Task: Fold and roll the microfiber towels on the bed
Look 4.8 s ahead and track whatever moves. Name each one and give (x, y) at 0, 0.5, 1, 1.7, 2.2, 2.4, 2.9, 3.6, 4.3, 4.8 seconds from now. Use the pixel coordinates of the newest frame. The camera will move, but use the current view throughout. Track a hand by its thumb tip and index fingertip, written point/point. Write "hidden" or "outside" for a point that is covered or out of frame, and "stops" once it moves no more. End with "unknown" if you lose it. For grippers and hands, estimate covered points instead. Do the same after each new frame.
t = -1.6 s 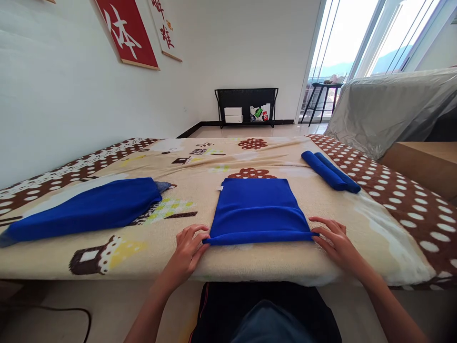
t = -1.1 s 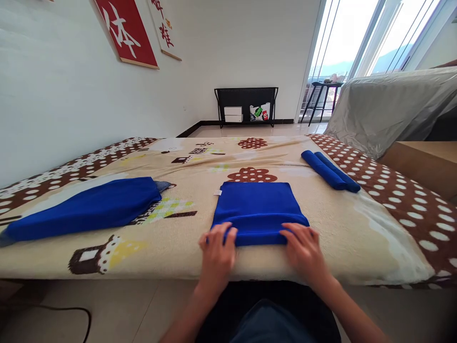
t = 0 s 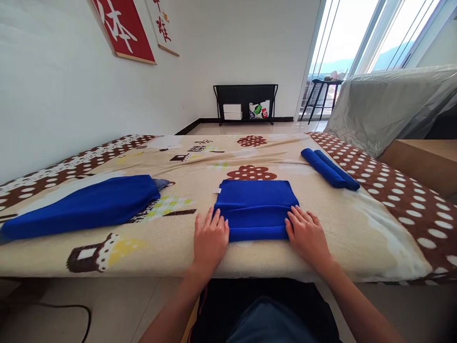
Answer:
left hand: (229, 223)/(228, 218) (241, 220)/(237, 214) (240, 219)/(237, 210) (225, 219)/(227, 209) (209, 244)/(219, 235) (209, 243)/(218, 233) (204, 241)/(210, 232) (237, 234)/(236, 220) (240, 220)/(238, 213) (245, 219)/(238, 211)
right hand: (285, 222)/(283, 214) (283, 219)/(285, 216) (284, 217)/(285, 210) (295, 217)/(293, 206) (313, 241)/(301, 232) (306, 240)/(301, 229) (311, 235)/(308, 235) (288, 233)/(285, 219) (281, 218)/(282, 212) (283, 216)/(286, 212)

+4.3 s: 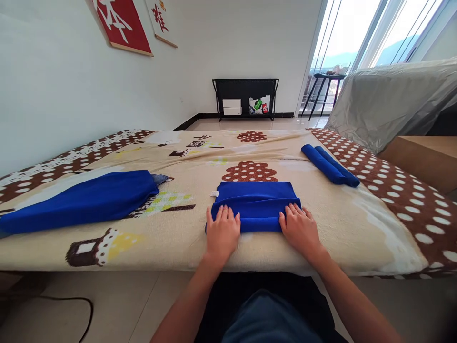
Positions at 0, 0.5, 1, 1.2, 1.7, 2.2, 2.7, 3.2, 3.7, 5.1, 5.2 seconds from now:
left hand: (240, 215)/(237, 208) (244, 214)/(237, 206) (235, 214)/(225, 207) (253, 215)/(256, 206) (252, 215)/(257, 205) (249, 214)/(255, 204) (251, 213)/(253, 201) (227, 216)/(230, 204) (214, 233)/(221, 224) (240, 224)/(239, 216) (228, 223)/(227, 215)
right hand: (281, 214)/(281, 208) (282, 211)/(285, 208) (285, 209)/(288, 206) (266, 213)/(261, 207) (266, 211)/(261, 201) (264, 210)/(260, 199) (265, 203)/(262, 193) (294, 207)/(289, 195) (303, 229)/(297, 218) (279, 224)/(276, 213) (289, 221)/(287, 212)

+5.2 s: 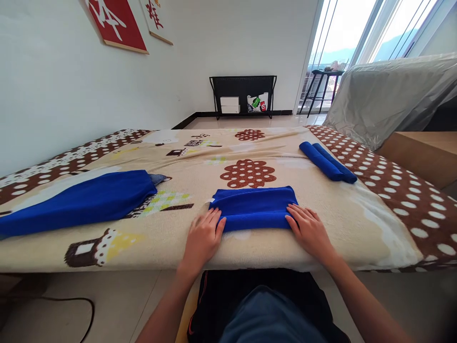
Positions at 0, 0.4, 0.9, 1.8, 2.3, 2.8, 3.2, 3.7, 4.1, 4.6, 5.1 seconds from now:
blue microfiber towel: (254, 209) (254, 208) (255, 208) (254, 207) (253, 207) (252, 207) (255, 208) (255, 206) (257, 209) (254, 218) (253, 218)
left hand: (226, 221)/(225, 213) (251, 221)/(249, 211) (257, 214)/(258, 209) (235, 207)/(235, 202) (239, 206)/(239, 198) (238, 207)/(243, 197) (220, 218)/(222, 204) (209, 231)/(220, 218) (212, 227)/(220, 220) (226, 226)/(237, 219) (226, 220)/(226, 217)
right hand: (287, 218)/(285, 209) (262, 219)/(261, 209) (268, 214)/(263, 206) (275, 200)/(276, 194) (266, 202)/(266, 193) (261, 203)/(258, 194) (291, 203)/(290, 190) (298, 225)/(292, 214) (303, 226)/(296, 219) (291, 227)/(274, 214) (282, 221)/(284, 212)

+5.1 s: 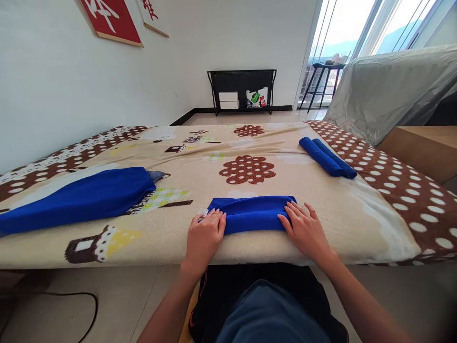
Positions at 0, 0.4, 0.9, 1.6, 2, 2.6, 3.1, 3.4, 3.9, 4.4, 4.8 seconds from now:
blue microfiber towel: (252, 214) (252, 213) (253, 213) (252, 213) (254, 213) (254, 210) (252, 204) (252, 204) (252, 202) (250, 195) (251, 193)
left hand: (225, 217)/(225, 213) (238, 213)/(238, 206) (246, 213)/(243, 204) (233, 207)/(225, 196) (211, 217)/(219, 204) (207, 224)/(216, 215) (243, 212)/(253, 197) (234, 220)/(239, 201) (222, 207)/(227, 199) (245, 202)/(250, 189) (237, 201)/(236, 188)
right hand: (281, 216)/(283, 207) (261, 212)/(266, 203) (261, 208)/(261, 203) (271, 204)/(271, 197) (294, 214)/(290, 203) (302, 218)/(294, 211) (268, 210)/(257, 196) (280, 216)/(273, 198) (288, 201)/(279, 198) (253, 203)/(249, 188) (271, 198)/(264, 184)

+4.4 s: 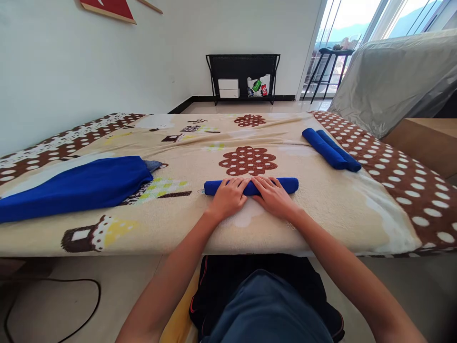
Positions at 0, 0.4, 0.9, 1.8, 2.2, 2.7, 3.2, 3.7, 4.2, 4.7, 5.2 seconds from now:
blue microfiber towel: (251, 187) (252, 185) (251, 183) (271, 138) (276, 138) (275, 152) (268, 164) (286, 153) (339, 145) (337, 116) (330, 140)
left hand: (246, 194)/(251, 181) (237, 193)/(237, 180) (227, 193)/(223, 180) (256, 196)/(254, 182) (268, 223)/(265, 212) (265, 222)/(261, 211) (265, 224)/(260, 215) (258, 227)/(259, 194) (266, 228)/(272, 201) (262, 227)/(270, 203) (242, 211)/(250, 196)
right hand: (254, 195)/(250, 180) (272, 191)/(266, 176) (278, 190)/(274, 177) (281, 98)/(277, 88) (271, 35)/(272, 76) (267, 116)/(256, 103) (263, 122)/(250, 116) (287, 112)/(276, 102) (355, 84)/(355, 86) (346, 124)/(344, 118) (348, 165)/(344, 151)

